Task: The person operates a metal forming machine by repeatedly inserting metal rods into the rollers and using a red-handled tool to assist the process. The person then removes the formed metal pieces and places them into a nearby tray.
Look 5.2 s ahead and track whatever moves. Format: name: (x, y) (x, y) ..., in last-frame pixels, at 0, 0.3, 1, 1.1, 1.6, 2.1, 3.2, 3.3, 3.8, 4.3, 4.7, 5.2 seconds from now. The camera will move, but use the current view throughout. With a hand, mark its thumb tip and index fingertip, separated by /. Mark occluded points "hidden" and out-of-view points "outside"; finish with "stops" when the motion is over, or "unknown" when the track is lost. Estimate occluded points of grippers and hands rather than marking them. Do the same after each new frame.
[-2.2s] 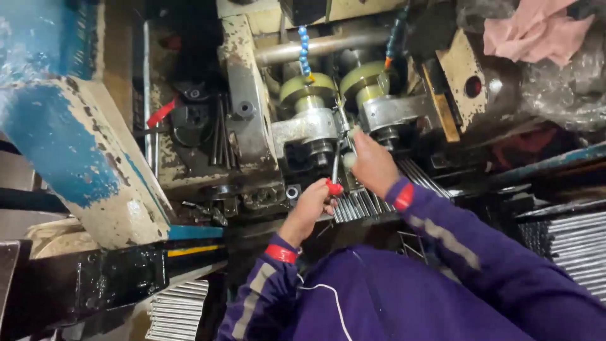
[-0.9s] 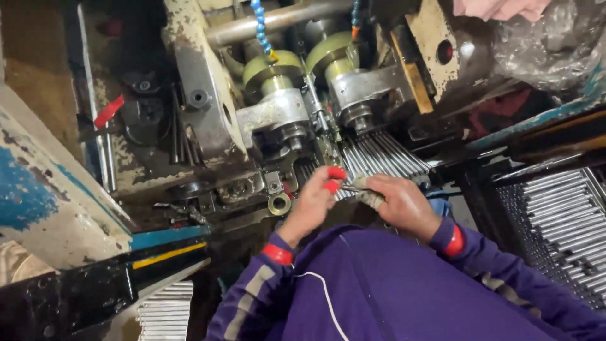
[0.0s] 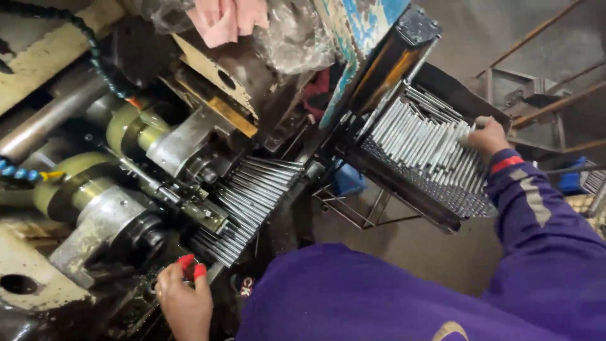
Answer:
steel rod: (147, 177) (147, 177) (163, 228) (149, 246) (182, 220) (201, 251) hidden hidden hidden hidden hidden hidden
steel rod: hidden hidden (188, 220) (160, 206) (131, 180) (131, 180) (131, 180) (131, 180) (131, 180) (139, 184) (161, 240) (165, 235)
steel rod: hidden hidden hidden hidden hidden hidden hidden hidden (388, 169) (227, 222) (171, 202) (125, 181)
left hand: (199, 271)/(191, 259) (203, 271)/(199, 258) (192, 236)/(197, 234) (179, 260)/(185, 249) (187, 260)/(183, 250) (182, 253)/(189, 241) (164, 282)/(153, 274) (174, 271)/(165, 264) (187, 267)/(184, 256) (182, 200)/(169, 202) (180, 254)/(188, 247) (188, 249)/(198, 246)
right hand: (462, 140)/(476, 123) (433, 164)/(434, 165) (214, 247)/(195, 225) (205, 234)/(182, 214) (180, 201)/(174, 205) (222, 243)/(214, 241) (425, 121)/(433, 107) (449, 138)/(452, 121) (383, 185)/(391, 166) (240, 249)/(232, 225) (205, 228)/(184, 204) (147, 196)/(146, 193)

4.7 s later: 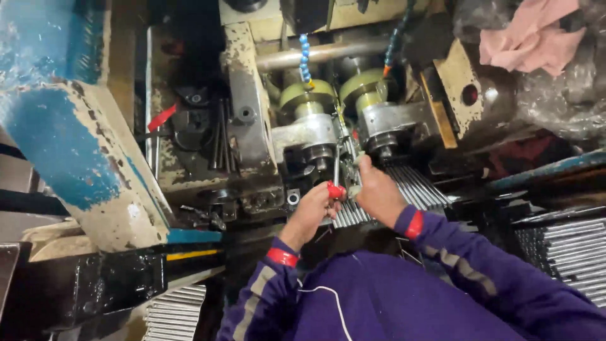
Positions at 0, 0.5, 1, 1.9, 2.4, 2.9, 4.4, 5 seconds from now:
steel rod: (336, 170) (340, 170) (380, 206) (419, 170) hidden hidden hidden hidden
steel rod: (353, 152) (340, 115) (349, 125) (349, 125) (349, 125) (349, 125) (372, 198) (384, 205)
left hand: (337, 190)/(343, 191) (342, 192)/(348, 196) (310, 207)/(313, 197) (314, 193)/(314, 181) (322, 199)/(322, 188) (352, 208)/(356, 197) (311, 202)/(314, 194) (355, 198)/(363, 192)
right hand: (361, 188)/(363, 159) (347, 136)/(347, 133) (380, 212)/(379, 199) (425, 200)/(426, 192) outside unknown

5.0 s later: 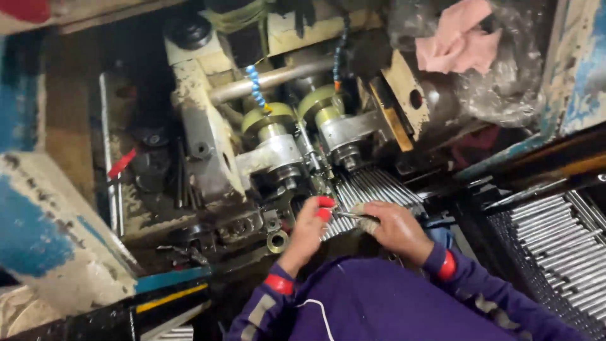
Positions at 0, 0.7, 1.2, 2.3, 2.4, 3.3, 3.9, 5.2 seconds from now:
steel rod: (308, 144) (308, 144) (308, 144) (291, 179) (294, 182) (332, 218) hidden hidden
steel rod: hidden hidden hidden (306, 139) (298, 119) (323, 140) (323, 140) (313, 146)
left hand: (324, 214)/(331, 207) (277, 218)/(273, 209) (309, 229)/(310, 221) (296, 195)/(302, 195) (299, 196)/(304, 197) (320, 214)/(324, 211) (293, 220)/(292, 206) (326, 176)/(314, 173)
right hand: (364, 220)/(357, 208) (546, 222)/(572, 213) (601, 262)/outside (315, 170)/(311, 149) (304, 151)/(302, 140) (356, 230)/(347, 218) (384, 209)/(384, 202) (403, 230)/(404, 214)

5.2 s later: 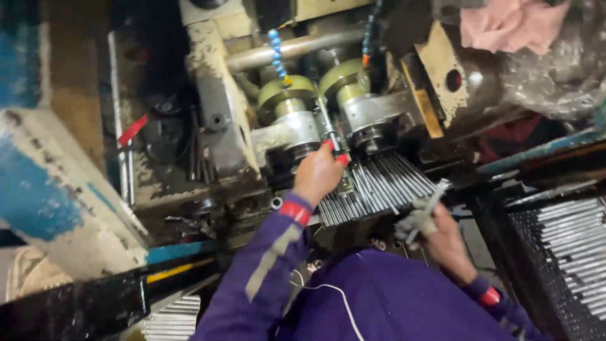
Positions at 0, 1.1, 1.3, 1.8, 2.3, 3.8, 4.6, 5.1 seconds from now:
steel rod: (328, 123) (362, 182) (355, 191) (353, 193) hidden hidden hidden hidden
steel rod: (428, 210) (323, 110) (323, 110) (323, 110) (323, 110) (320, 131) (312, 163) (346, 168)
steel rod: hidden hidden hidden hidden hidden (341, 166) (319, 126) (322, 112)
left hand: (340, 155)/(328, 150) (293, 191)/(292, 184) (303, 194)/(304, 185) (325, 189)/(332, 183) (293, 192)/(285, 177) (329, 161)/(323, 158) (319, 184)/(324, 183) (320, 196)/(321, 188)
right hand: (413, 215)/(416, 200) (348, 169)/(340, 168) (356, 199)/(356, 185) (368, 201)/(364, 186) (433, 189)/(425, 176) (344, 196)/(344, 168) (326, 157)/(328, 139) (352, 156)/(345, 154)

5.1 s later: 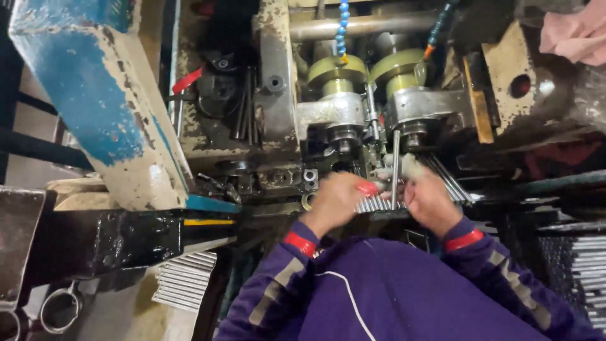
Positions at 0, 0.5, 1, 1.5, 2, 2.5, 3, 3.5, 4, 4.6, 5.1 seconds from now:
steel rod: (395, 169) (398, 189) (401, 190) hidden hidden hidden hidden hidden hidden hidden hidden
steel rod: (372, 111) (372, 111) (372, 111) (372, 111) (372, 111) (370, 102) (346, 148) (387, 169) (383, 173) hidden hidden
steel rod: hidden hidden hidden hidden hidden (437, 195) (362, 101) (370, 100) stops
left hand: (360, 193)/(362, 185) (378, 177)/(387, 172) (380, 181)/(393, 177) (329, 179)/(324, 165) (361, 198)/(365, 190) (378, 141)/(370, 136) (343, 168)/(348, 168) (316, 168)/(317, 164) (364, 163)/(374, 159) (316, 171)/(315, 164) (335, 179)/(336, 169)
right hand: (403, 158)/(394, 154) (409, 199)/(410, 194) (406, 204)/(403, 194) (489, 194)/(491, 195) outside (423, 212)/(431, 190) (364, 132)/(368, 117) (384, 159)/(378, 158) (394, 184)/(391, 179) (420, 179)/(434, 161) outside

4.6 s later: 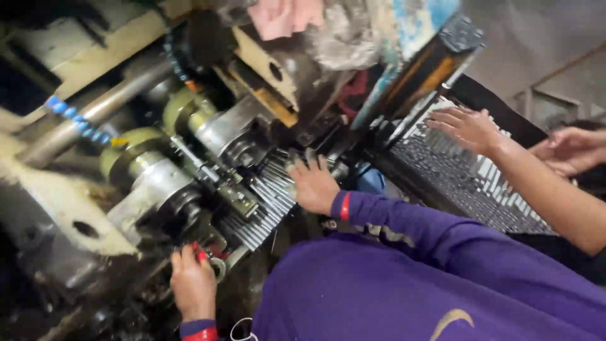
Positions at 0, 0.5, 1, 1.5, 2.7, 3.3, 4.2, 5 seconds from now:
steel rod: (193, 157) (193, 157) (193, 157) (196, 158) (246, 226) hidden hidden hidden
steel rod: hidden hidden hidden (281, 194) (199, 161) (199, 161) (199, 161) (187, 161)
left hand: (201, 255)/(196, 249) (219, 253)/(214, 243) (248, 246)/(249, 235) (230, 175)/(219, 176) (228, 229)/(230, 219) (205, 240)/(197, 230) (247, 243)/(247, 231) (222, 180)/(214, 180)
right hand: (291, 190)/(291, 168) (460, 126)/(478, 107) (475, 120)/(483, 119) (287, 216)/(282, 198) (264, 224)/(262, 214) (297, 176)/(298, 168) (457, 125)/(465, 108) (268, 219)/(264, 201)

